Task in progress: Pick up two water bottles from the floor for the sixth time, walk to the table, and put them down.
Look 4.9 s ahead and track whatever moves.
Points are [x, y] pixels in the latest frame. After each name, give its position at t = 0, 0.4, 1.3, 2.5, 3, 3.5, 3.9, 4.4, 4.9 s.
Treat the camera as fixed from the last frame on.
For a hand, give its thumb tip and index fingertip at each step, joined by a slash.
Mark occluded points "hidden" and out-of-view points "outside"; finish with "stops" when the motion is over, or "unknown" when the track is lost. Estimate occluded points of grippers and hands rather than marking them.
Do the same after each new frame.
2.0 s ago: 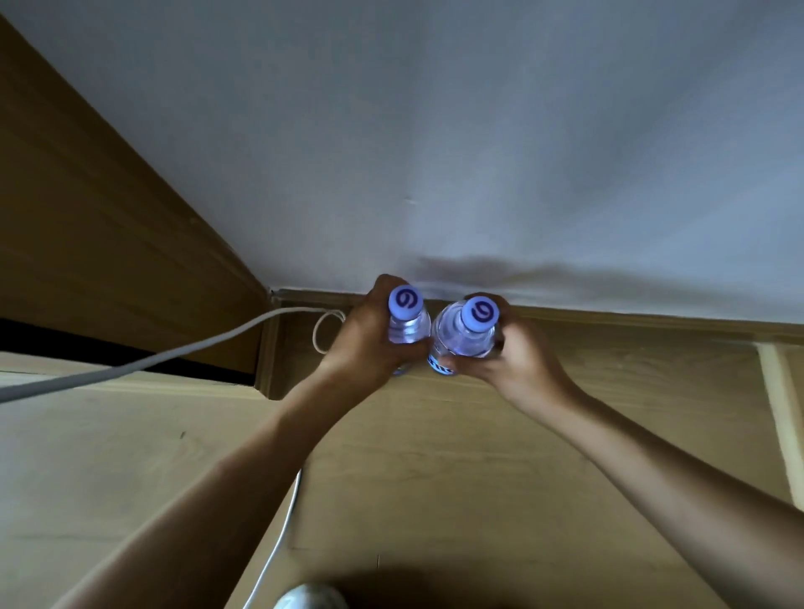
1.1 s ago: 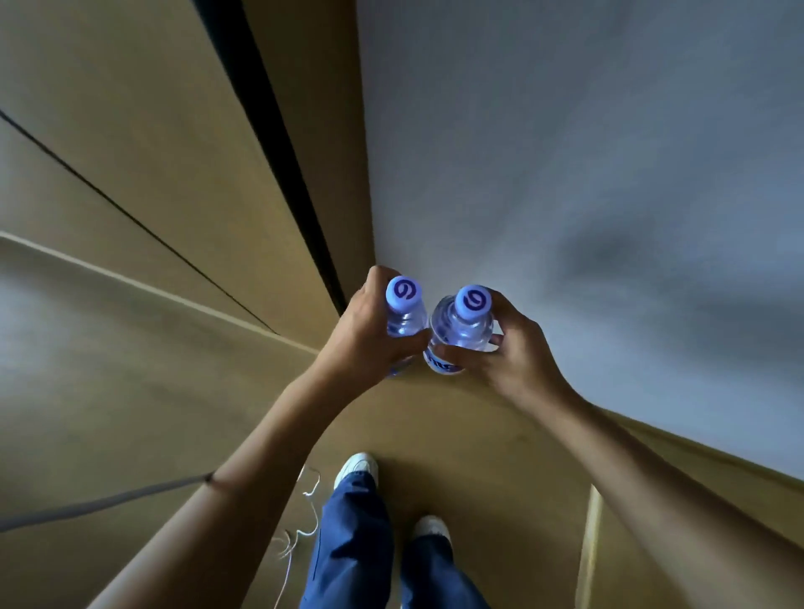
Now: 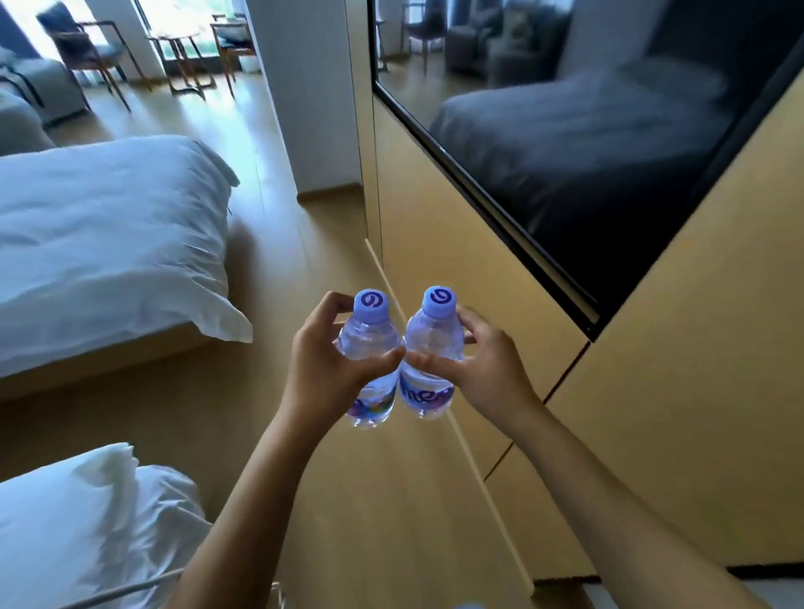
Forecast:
clear water bottle with blue cap: [371, 360] [330, 227] [242, 90] [204, 27] [186, 12] [177, 3] outside outside outside
clear water bottle with blue cap: [432, 353] [368, 171] [259, 44] outside outside outside outside outside outside
left hand: [404, 354]/[371, 318] [347, 209]/[329, 183] [250, 73]/[238, 65] [208, 19]/[197, 9] [189, 4]/outside outside outside outside outside
right hand: [410, 357]/[425, 324] [361, 214]/[368, 193] [264, 85]/[267, 73] [214, 17]/[216, 10] [197, 4]/outside outside outside outside outside

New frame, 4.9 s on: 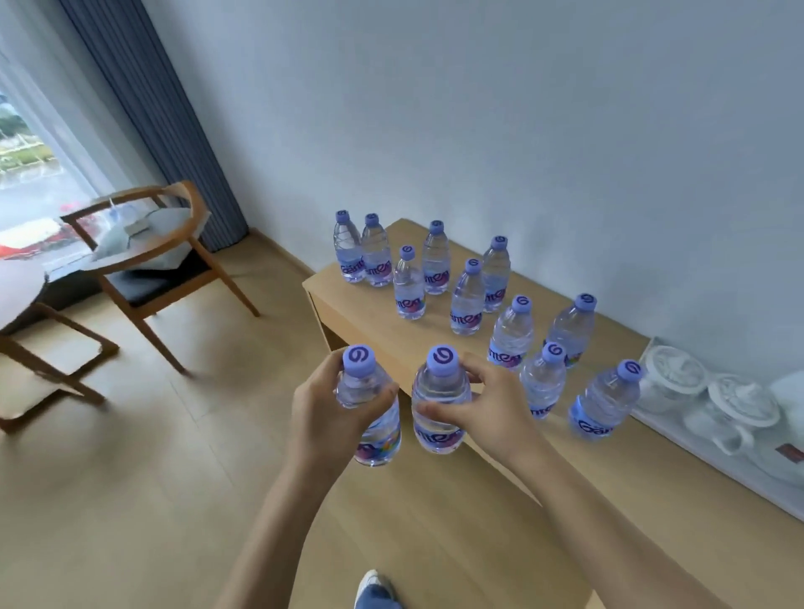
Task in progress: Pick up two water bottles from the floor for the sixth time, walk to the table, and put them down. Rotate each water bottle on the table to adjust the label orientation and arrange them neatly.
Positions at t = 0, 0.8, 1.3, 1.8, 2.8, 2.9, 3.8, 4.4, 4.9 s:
clear water bottle with blue cap: [368, 408] [409, 296] [421, 290] [408, 272] stops
clear water bottle with blue cap: [440, 401] [436, 277] [443, 281] [431, 269] [417, 247] stops
clear water bottle with blue cap: [408, 284] [408, 284] [408, 284] [408, 284] [403, 279] [395, 260] [354, 48] [361, 45] [360, 42]
left hand: [394, 390]/[375, 367] [428, 297]/[413, 285] [437, 301]/[421, 280] [422, 263]/[415, 264] [359, 254]/[354, 237] [365, 253]/[361, 233] [348, 80]/[366, 74] [362, 82]/[360, 57] [351, 72]/[360, 56]
right hand: [417, 408]/[428, 374] [430, 315]/[443, 290] [436, 313]/[455, 297] [438, 297]/[463, 273] [386, 260]/[394, 245] [378, 241]/[383, 224] outside outside outside

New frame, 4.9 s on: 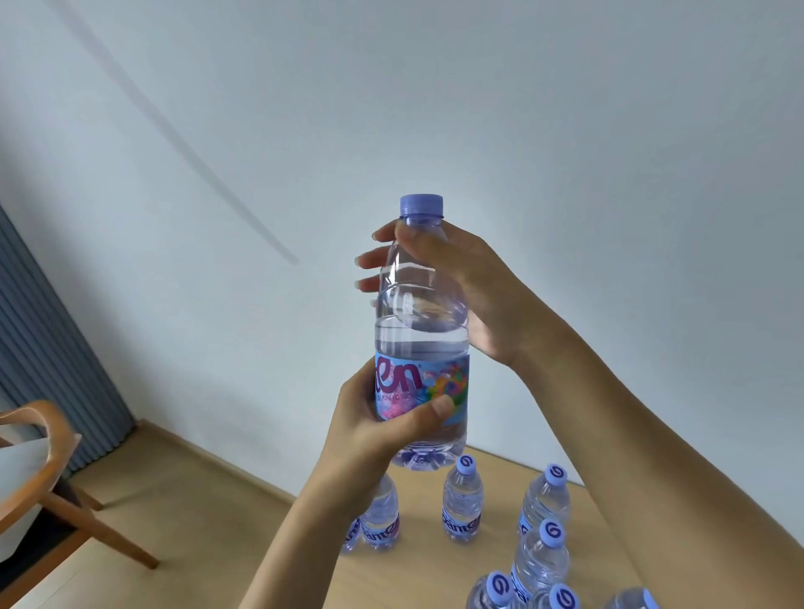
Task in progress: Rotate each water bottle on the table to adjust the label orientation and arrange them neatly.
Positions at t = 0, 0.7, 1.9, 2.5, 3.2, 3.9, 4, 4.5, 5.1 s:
clear water bottle with blue cap: [422, 334] [439, 329] [442, 314] [447, 319] [446, 311] [473, 325] [479, 326] [450, 325] [373, 324]
left hand: [450, 409]/[439, 364] [496, 416]/[449, 359] [496, 410]/[450, 348] [483, 409]/[476, 350] [483, 418]/[456, 355] [508, 421]/[484, 363] [518, 419]/[490, 363] [485, 405]/[451, 360] [388, 384]/[378, 348]
right hand: [395, 235]/[381, 244] [396, 247]/[404, 256] [393, 226]/[407, 236] [412, 223]/[398, 234] [407, 206]/[417, 228] [431, 232]/[443, 249] [436, 231]/[447, 249] [427, 273]/[421, 258] [363, 301]/[372, 288]

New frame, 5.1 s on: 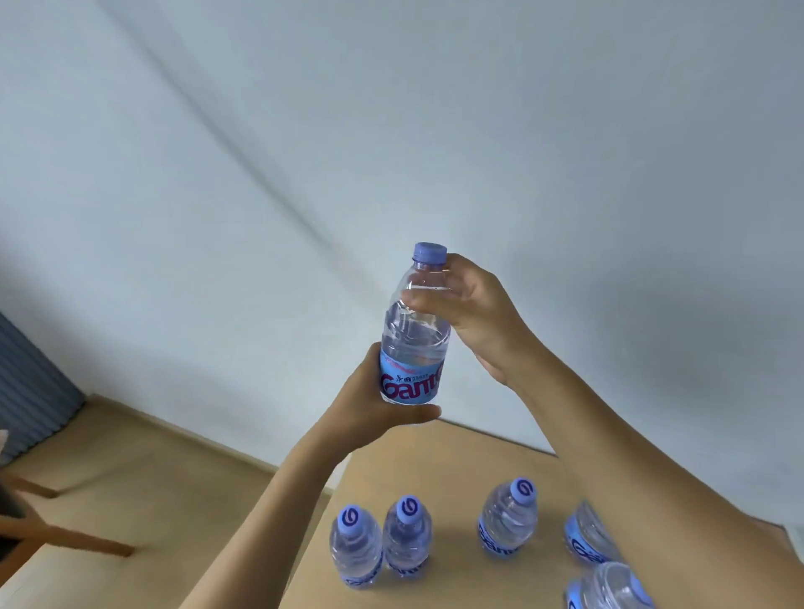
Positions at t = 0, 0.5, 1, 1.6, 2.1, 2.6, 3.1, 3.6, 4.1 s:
clear water bottle with blue cap: [416, 329] [402, 377] [384, 408] [389, 386] [385, 381] stops
clear water bottle with blue cap: [407, 536] [407, 536] [407, 536] [407, 536] [407, 536] [407, 536] [411, 533] [428, 505] [449, 366]
left hand: [437, 411]/[413, 353] [405, 439]/[405, 388] [387, 453]/[388, 414] [390, 427]/[386, 397] [387, 434]/[373, 396] [372, 433]/[364, 402] [370, 438]/[364, 408] [391, 455]/[395, 428] [443, 441]/[433, 352]
right hand: [405, 297]/[411, 272] [395, 358]/[402, 338] [372, 404]/[381, 377] [377, 383]/[396, 358] [377, 383]/[399, 369] [383, 432]/[385, 423] [372, 526]/[388, 494] [407, 480]/[407, 469] [415, 307]/[421, 318]

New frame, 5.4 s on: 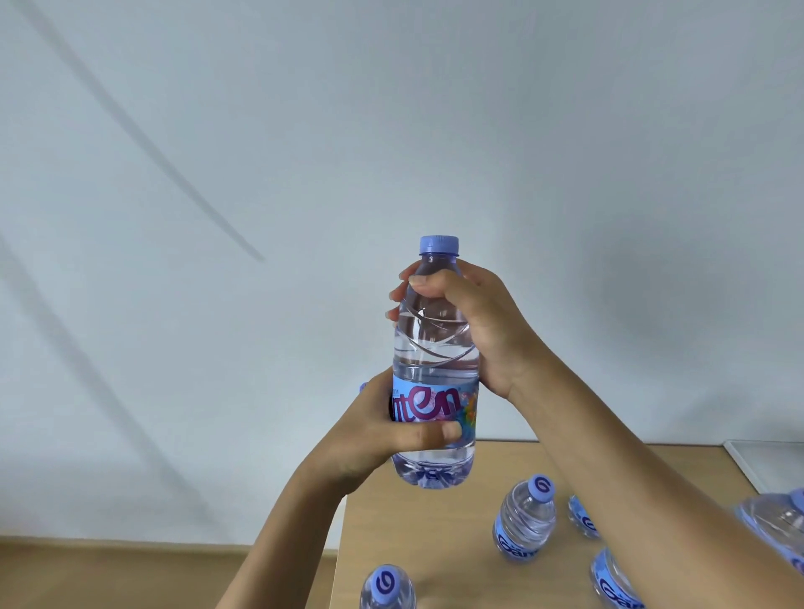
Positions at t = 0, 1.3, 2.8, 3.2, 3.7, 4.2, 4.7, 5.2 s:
clear water bottle with blue cap: [436, 363] [436, 337] [437, 330] [431, 327] [438, 339] [438, 336] [410, 339] [409, 395]
left hand: [461, 430]/[461, 379] [460, 408]/[459, 357] [471, 417]/[454, 362] [470, 418]/[444, 372] [469, 433]/[469, 368] [470, 433]/[455, 361] [445, 423]/[418, 371] [439, 461]/[414, 414]
right hand: [412, 286]/[405, 285] [408, 247]/[400, 250] [408, 224]/[407, 247] [408, 214]/[411, 247] [412, 239]/[403, 252] [410, 231]/[415, 250] [384, 263]/[391, 267] [390, 371]/[397, 356]

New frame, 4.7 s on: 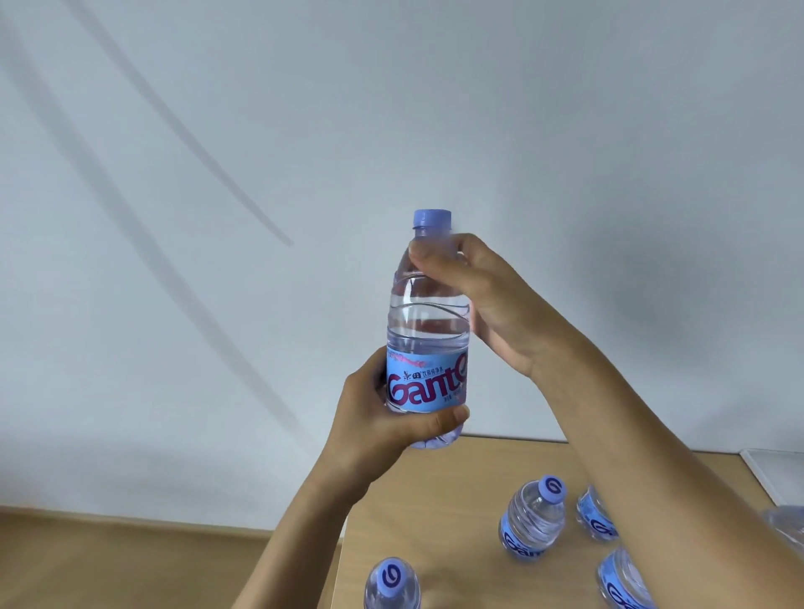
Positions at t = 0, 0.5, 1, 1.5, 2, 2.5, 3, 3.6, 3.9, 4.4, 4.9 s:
clear water bottle with blue cap: [428, 331] [422, 388] [423, 435] [417, 440] [418, 419] [418, 409] stops
clear water bottle with blue cap: [533, 517] [533, 517] [533, 517] [533, 517] [533, 517] [533, 517] [533, 517] [533, 517] [531, 512] [529, 469] [509, 392]
left hand: [461, 419]/[434, 365] [450, 456]/[425, 408] [447, 490]/[423, 440] [424, 492]/[405, 456] [431, 459]/[402, 446] [432, 449]/[402, 440] [437, 456]/[421, 458] [481, 452]/[474, 446] [470, 461]/[465, 457] [504, 527]/[495, 444] [537, 480]/[514, 425]
right hand: [405, 252]/[411, 257] [404, 364]/[411, 349] [410, 428]/[419, 405] [410, 444]/[415, 418] [413, 427]/[417, 397] [414, 417]/[430, 390] [451, 417]/[461, 396] [509, 475]/[529, 463] [516, 483]/[530, 479] [521, 444]/[515, 432] [482, 313]/[492, 315]

